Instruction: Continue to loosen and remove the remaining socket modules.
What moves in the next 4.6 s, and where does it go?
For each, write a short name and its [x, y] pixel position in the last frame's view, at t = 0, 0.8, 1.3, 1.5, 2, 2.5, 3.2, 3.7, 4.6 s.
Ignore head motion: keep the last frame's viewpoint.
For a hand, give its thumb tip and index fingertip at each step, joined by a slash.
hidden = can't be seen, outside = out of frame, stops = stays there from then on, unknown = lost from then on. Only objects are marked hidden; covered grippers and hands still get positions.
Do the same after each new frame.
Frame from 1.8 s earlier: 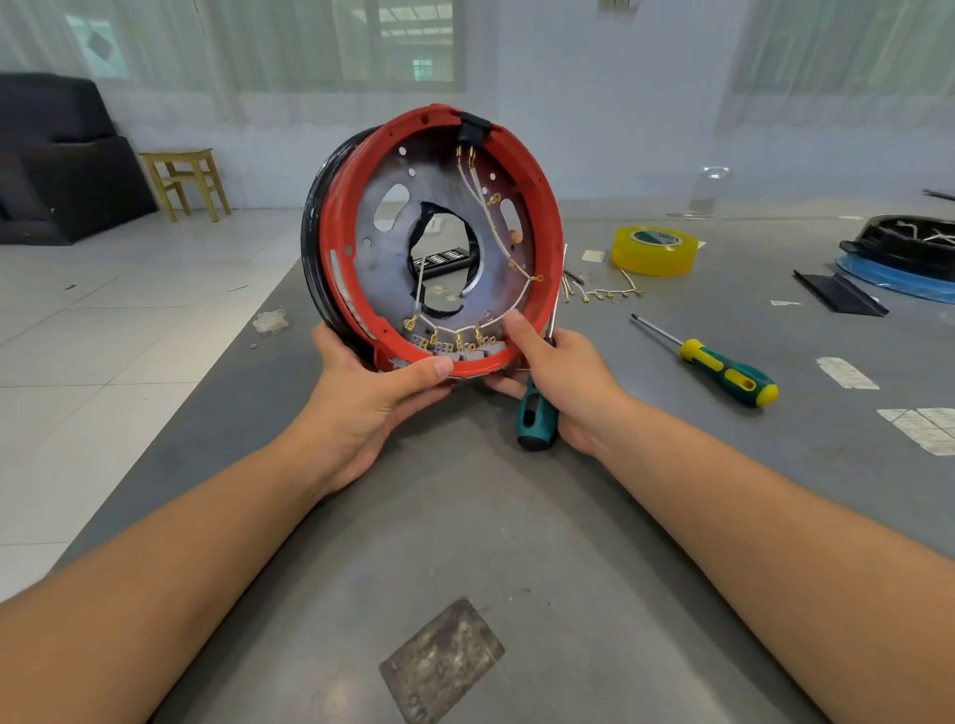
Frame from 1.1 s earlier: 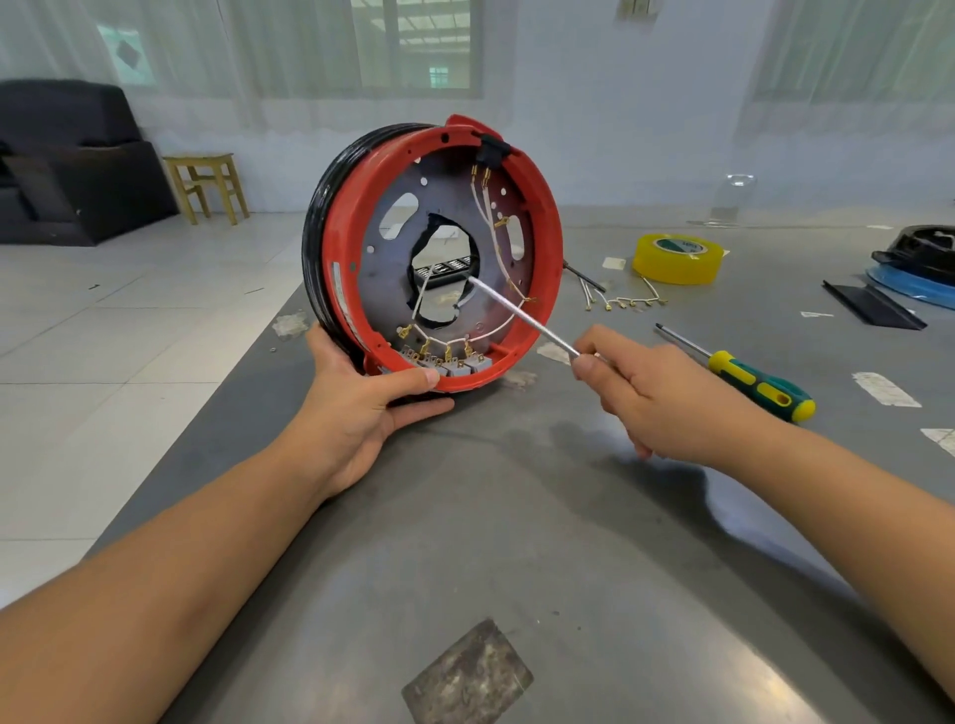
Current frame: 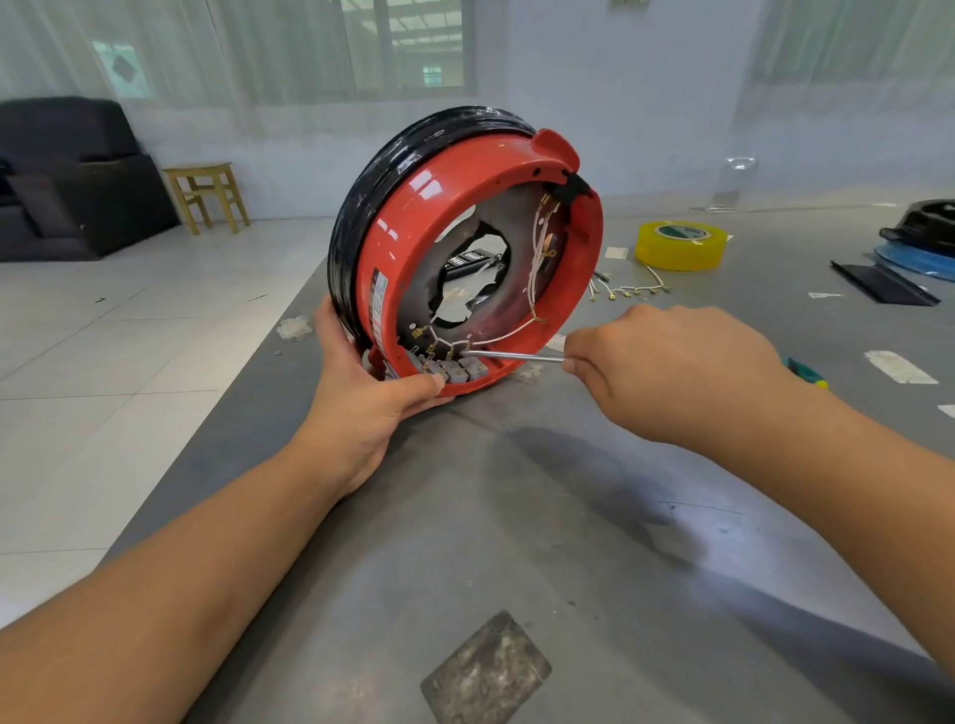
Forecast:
round red and black appliance housing: [464, 251] [482, 255] [484, 256] [483, 255] [455, 251] [441, 248] [456, 251] [438, 247] [415, 248]
teal and black screwdriver: [567, 361] [563, 370] [559, 371] [557, 371] [554, 386] [549, 380] [553, 384] [543, 396] [617, 380]
white wire with brass terminals: [494, 339] [500, 342] [500, 341] [499, 341] [481, 337] [477, 335] [486, 338] [479, 337] [479, 324]
left hand: [444, 384]/[377, 286] [455, 390]/[384, 283] [456, 393]/[387, 282] [458, 393]/[390, 281] [441, 384]/[381, 296] [440, 381]/[380, 301] [445, 387]/[383, 296] [441, 382]/[375, 297] [425, 374]/[358, 313]
right hand: [572, 342]/[583, 353] [565, 351]/[584, 373] [561, 358]/[574, 377] [564, 360]/[571, 377] [566, 381]/[565, 389] [552, 370]/[557, 383] [565, 378]/[563, 388] [555, 395]/[555, 398] [585, 314]/[590, 352]

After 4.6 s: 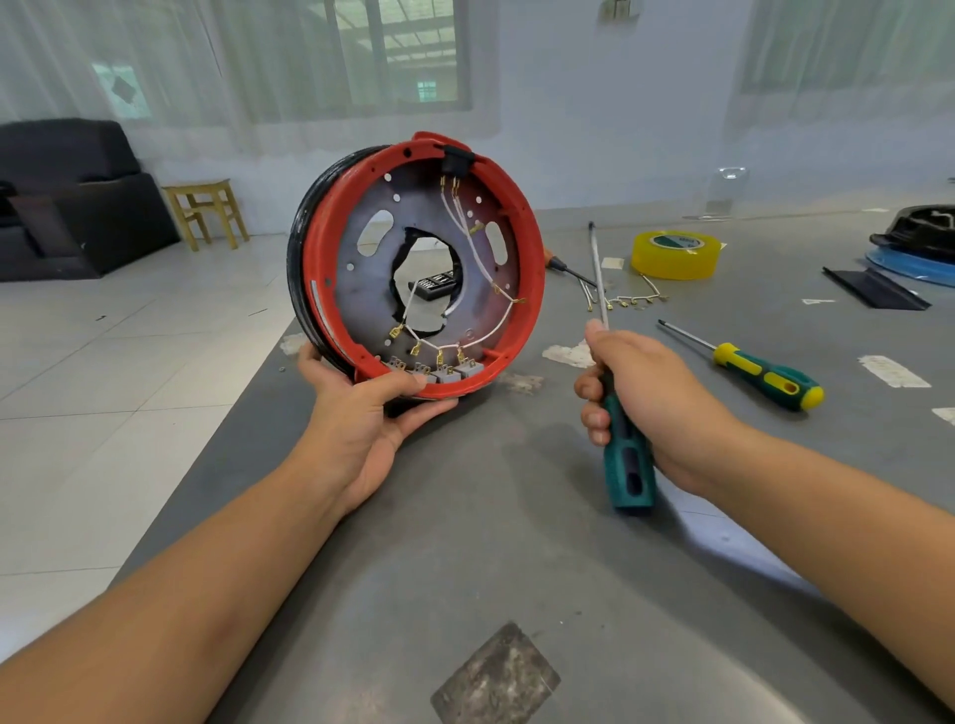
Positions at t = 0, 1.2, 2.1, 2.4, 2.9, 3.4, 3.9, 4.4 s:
round red and black appliance housing: [416, 266] [490, 265] [486, 262] [484, 264] [476, 268] [475, 262] [466, 269] [440, 274]
teal and black screwdriver: [616, 391] [580, 416] [575, 422] [569, 425] [568, 426] [572, 425] [589, 411] [618, 393]
white wire with brass terminals: [480, 339] [528, 353] [522, 357] [520, 358] [516, 359] [514, 361] [499, 365] [479, 361]
left hand: [428, 389]/[362, 330] [492, 383]/[488, 379] [489, 392]/[512, 395] [490, 382]/[512, 394] [483, 358]/[503, 386] [478, 373]/[496, 385] [474, 395]/[488, 390] [461, 398]/[471, 393]
right hand: [584, 328]/[589, 364] [537, 354]/[535, 353] [529, 362]/[524, 360] [525, 366]/[517, 361] [525, 366]/[518, 356] [520, 363]/[517, 360] [539, 358]/[553, 365] [595, 351]/[589, 359]

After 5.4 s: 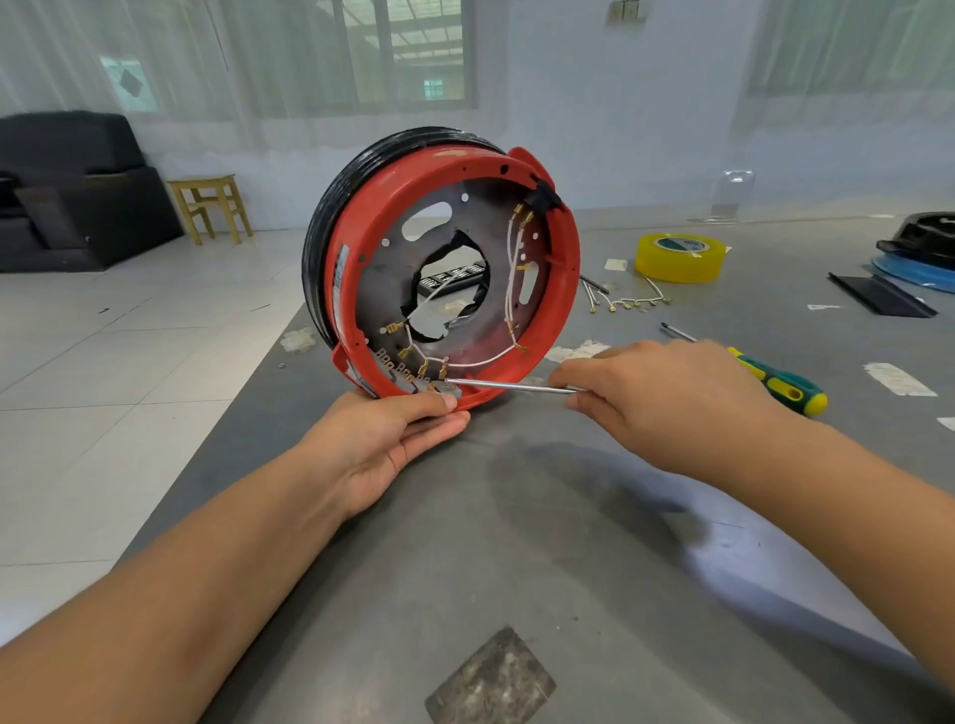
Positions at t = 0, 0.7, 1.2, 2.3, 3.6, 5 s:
round red and black appliance housing: [442, 269] [465, 271] [462, 274] [414, 260] [441, 265] [371, 250]
teal and black screwdriver: [582, 391] [573, 393] [562, 401] [573, 414] [548, 342] [505, 362]
white wire with brass terminals: [470, 366] [480, 369] [475, 372] [458, 351] [453, 357] [417, 335]
left hand: [452, 409]/[453, 397] [463, 407]/[455, 389] [458, 408]/[454, 394] [442, 390]/[442, 386] [434, 388]/[420, 357] [410, 373]/[409, 369]
right hand: [562, 386]/[554, 375] [567, 379]/[548, 376] [572, 392]/[561, 392] [566, 424]/[550, 408] [557, 348]/[542, 345] [510, 355]/[516, 366]

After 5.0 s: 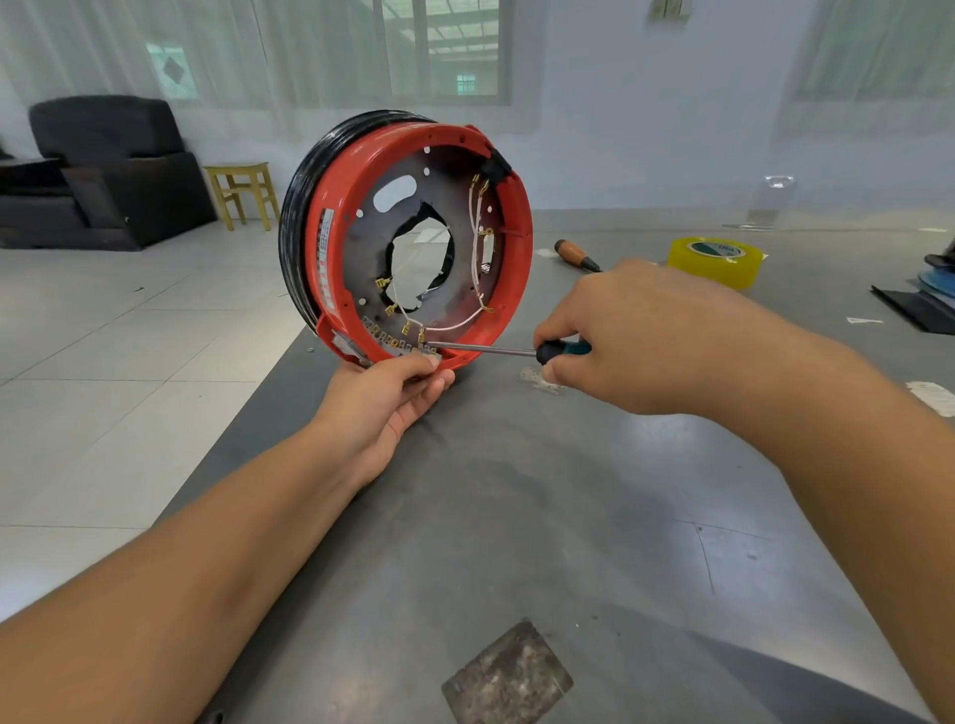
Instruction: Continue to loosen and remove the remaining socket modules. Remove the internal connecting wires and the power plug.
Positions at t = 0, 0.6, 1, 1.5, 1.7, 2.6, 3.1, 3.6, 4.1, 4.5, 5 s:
round red and black appliance housing: [406, 240] [400, 247] [398, 250] [430, 249] [450, 247] [528, 318] [487, 405] [502, 407] [477, 437] [461, 475] [458, 476]
teal and black screwdriver: [551, 352] [554, 351] [684, 296] [694, 378] [697, 382] [760, 400] stops
white wire with brass terminals: [446, 327] [433, 330] [430, 332] [456, 335] [466, 338] [552, 366] [532, 386] [548, 370] [528, 372] [495, 392] [479, 369]
left hand: [437, 364]/[436, 360] [436, 360]/[435, 357] [434, 358]/[437, 357] [447, 356]/[451, 359] [458, 358]/[461, 360] [462, 315]/[453, 421] [415, 342]/[423, 387] [533, 371]/[431, 417] [535, 364]/[525, 379] [500, 401]/[516, 366] [457, 372]/[475, 354]
right hand: [541, 351]/[547, 362] [544, 359]/[552, 370] [663, 320]/[651, 296] [673, 380]/[691, 379] [676, 381]/[693, 389] [572, 403]/[597, 363] [576, 423]/[571, 378] [579, 360]/[574, 336] [561, 343]/[549, 356] [530, 339]/[519, 378] [557, 401]/[537, 336]

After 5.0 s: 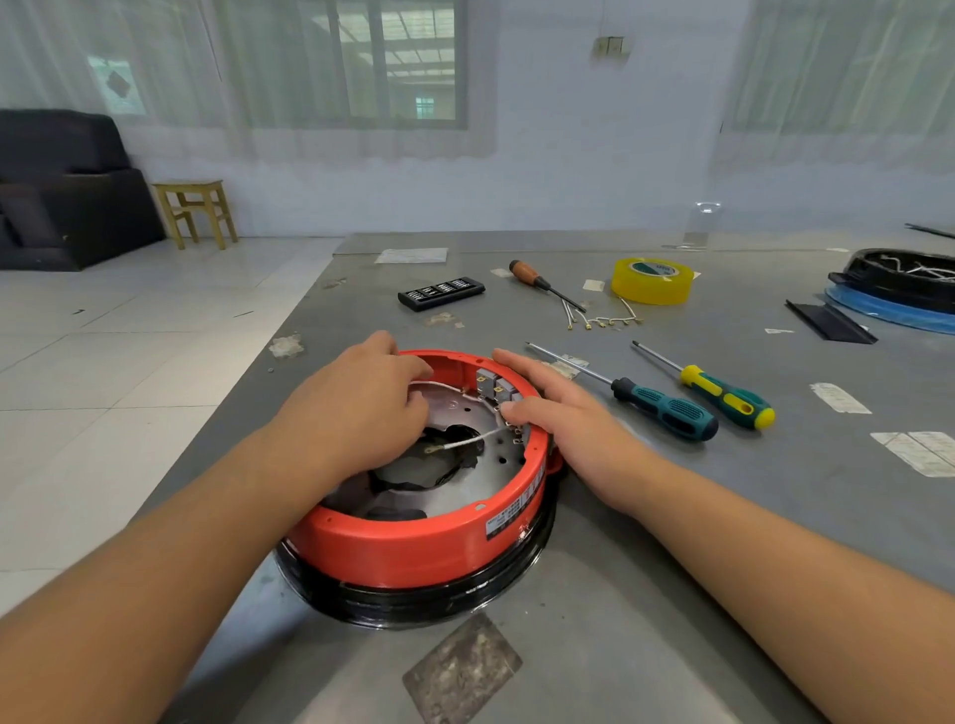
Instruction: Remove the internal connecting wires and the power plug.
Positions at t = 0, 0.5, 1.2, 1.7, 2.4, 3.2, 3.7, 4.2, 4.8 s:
round red and black appliance housing: [418, 485] [416, 491] [417, 490] [417, 490] [421, 489] [415, 486] [450, 441] [461, 407] [499, 348]
white wire with brass terminals: [436, 384] [415, 329] [423, 325] [397, 342] [373, 357] [352, 376] [372, 354] [379, 322] [413, 257]
left hand: [415, 387]/[433, 370] [387, 326]/[384, 337] [400, 340]/[395, 350] [365, 341]/[361, 351] [343, 354]/[374, 360] [355, 355]/[384, 360] [345, 343]/[365, 337] [345, 333]/[355, 359] [425, 350]/[420, 388]
right hand: [507, 410]/[488, 351] [505, 399]/[496, 349] [510, 292]/[493, 309] [479, 343]/[483, 346] [487, 386]/[472, 365] [516, 380]/[517, 390] [569, 326]/[550, 372] [556, 326]/[549, 301] [596, 326]/[611, 264]

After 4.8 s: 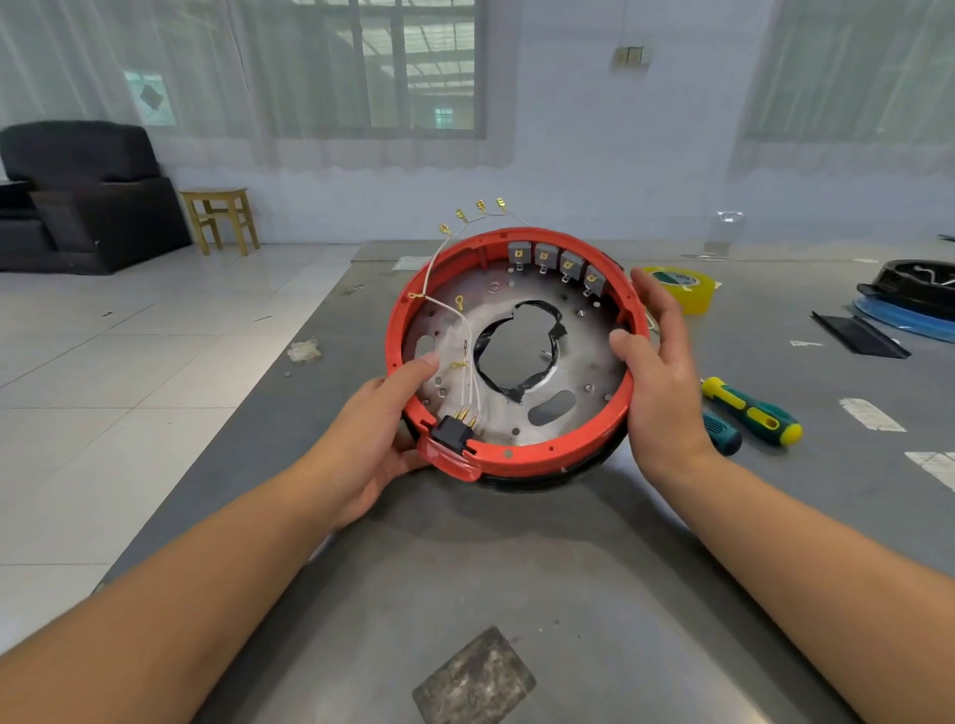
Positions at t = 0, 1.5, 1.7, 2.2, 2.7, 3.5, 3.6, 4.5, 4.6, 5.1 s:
round red and black appliance housing: [516, 357] [473, 305] [474, 309] [468, 306] [461, 301] [434, 301] [439, 306] [447, 298] stops
teal and black screwdriver: [716, 431] [716, 431] [716, 431] [716, 431] [677, 413] [613, 422] [614, 428] [553, 401] [555, 407] [556, 417]
white wire with brass terminals: [431, 264] [361, 256] [363, 260] [352, 261] [342, 276] [328, 256] [336, 260] [340, 257] [341, 257] [347, 254]
left hand: [441, 357]/[435, 396] [337, 325]/[406, 316] [372, 309]/[416, 325] [403, 376]/[397, 356] [409, 402]/[391, 354] [385, 381]/[385, 366] [396, 376]/[398, 373] [400, 374]/[388, 352] [407, 377]/[387, 354] [433, 388]/[398, 367]
right hand: [615, 336]/[631, 273] [526, 383]/[546, 317] [525, 386]/[547, 316] [525, 361]/[549, 315] [599, 356]/[604, 368] [594, 411]/[609, 422] [591, 422]/[612, 430] [531, 391]/[541, 395] [530, 395]/[538, 394] [526, 404]/[540, 407]

